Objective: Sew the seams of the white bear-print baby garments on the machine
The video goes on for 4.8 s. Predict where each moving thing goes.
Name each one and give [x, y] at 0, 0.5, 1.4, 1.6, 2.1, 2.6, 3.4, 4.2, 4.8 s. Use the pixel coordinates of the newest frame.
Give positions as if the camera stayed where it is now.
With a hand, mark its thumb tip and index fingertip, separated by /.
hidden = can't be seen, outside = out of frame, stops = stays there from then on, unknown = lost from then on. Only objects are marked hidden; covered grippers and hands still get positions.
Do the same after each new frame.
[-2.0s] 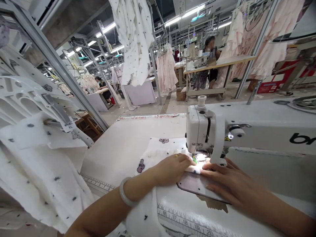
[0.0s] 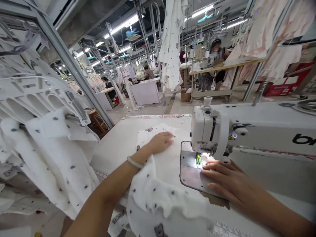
small white bear-print garment piece: [148, 181] [159, 202] [161, 183] [162, 180] [164, 178] [165, 178] [166, 175] [166, 171] [167, 171]
left hand: [171, 141]/[174, 138] [196, 196]/[188, 187] [195, 182]/[201, 176] [193, 183]/[202, 175] [190, 171]/[201, 168] [190, 171]/[199, 167] [197, 171]/[191, 177] [189, 168]/[198, 167] [194, 172]/[200, 172]
right hand: [209, 185]/[200, 177] [207, 191]/[202, 184] [212, 195]/[204, 194] [211, 188]/[202, 181] [208, 182]/[201, 172] [211, 184]/[202, 176] [207, 170]/[203, 174] [213, 177]/[204, 170] [211, 185]/[203, 181]

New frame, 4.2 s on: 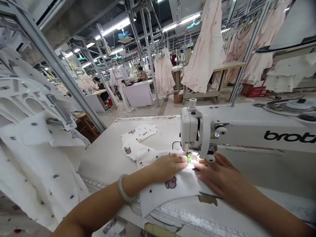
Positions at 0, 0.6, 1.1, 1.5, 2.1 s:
small white bear-print garment piece: [158, 172] [159, 172] [159, 167] [158, 167] [146, 168]
left hand: [180, 167]/[188, 166] [184, 171]/[190, 170] [177, 165]/[187, 162] [183, 166]/[187, 161] [123, 181]/[122, 185]
right hand: [201, 174]/[194, 169] [200, 182]/[193, 179] [200, 180]/[195, 174] [201, 178]/[196, 174] [190, 205]/[176, 182]

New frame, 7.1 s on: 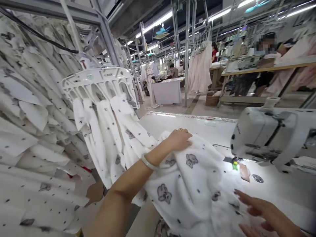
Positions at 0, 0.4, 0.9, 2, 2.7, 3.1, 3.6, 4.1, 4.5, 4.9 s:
large white bear-print garment: [183, 181] [182, 182] [183, 183] [184, 173] [182, 172] [182, 172] [183, 172] [183, 172] [182, 170] [185, 170]
left hand: [191, 142]/[191, 139] [211, 147]/[212, 145] [217, 158]/[218, 160] [232, 173]/[228, 170] [233, 175]/[229, 172] [232, 174]/[229, 172] [229, 163]/[228, 164] [227, 162]/[226, 163] [239, 193]/[245, 190] [240, 177]/[244, 174]

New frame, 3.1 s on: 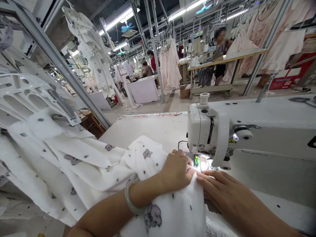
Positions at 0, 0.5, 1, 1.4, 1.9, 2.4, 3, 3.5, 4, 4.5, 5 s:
large white bear-print garment: [146, 184] [148, 183] [147, 184] [144, 183] [145, 183] [142, 185] [143, 180] [142, 177] [140, 178] [140, 175] [143, 173]
left hand: [193, 171]/[191, 169] [191, 159]/[190, 160] [189, 158]/[189, 159] [196, 194]/[202, 187] [194, 177]/[199, 171] [183, 171]/[186, 177] [191, 192]/[198, 191] [187, 172]/[193, 174] [193, 174]/[197, 181] [196, 187]/[201, 189] [190, 177]/[198, 174]
right hand: [201, 190]/[195, 180] [211, 178]/[198, 176] [206, 177]/[199, 174] [210, 183]/[205, 187] [210, 190]/[205, 188] [214, 221]/[200, 218] [215, 216]/[205, 220] unknown

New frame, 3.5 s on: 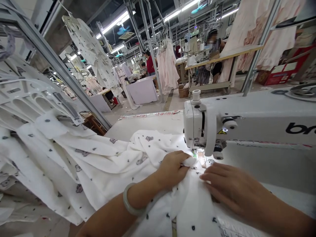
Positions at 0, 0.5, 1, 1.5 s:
left hand: [186, 166]/[191, 168] [191, 167]/[194, 174] [195, 179]/[199, 181] [189, 170]/[197, 168]

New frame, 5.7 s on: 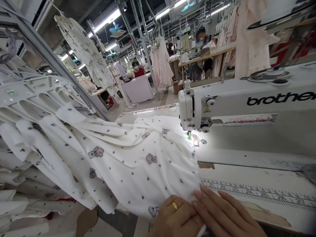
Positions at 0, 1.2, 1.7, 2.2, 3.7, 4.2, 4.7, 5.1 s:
large white bear-print garment: [143, 161] [148, 154] [148, 154] [148, 150] [148, 154] [149, 153] [151, 149] [151, 149]
left hand: [204, 223]/[202, 222] [190, 150]/[189, 155] [188, 150]/[194, 148] [185, 149]/[193, 147] [193, 150]/[192, 153] [190, 151]/[195, 149] [186, 139]/[186, 143] [192, 153]/[193, 147]

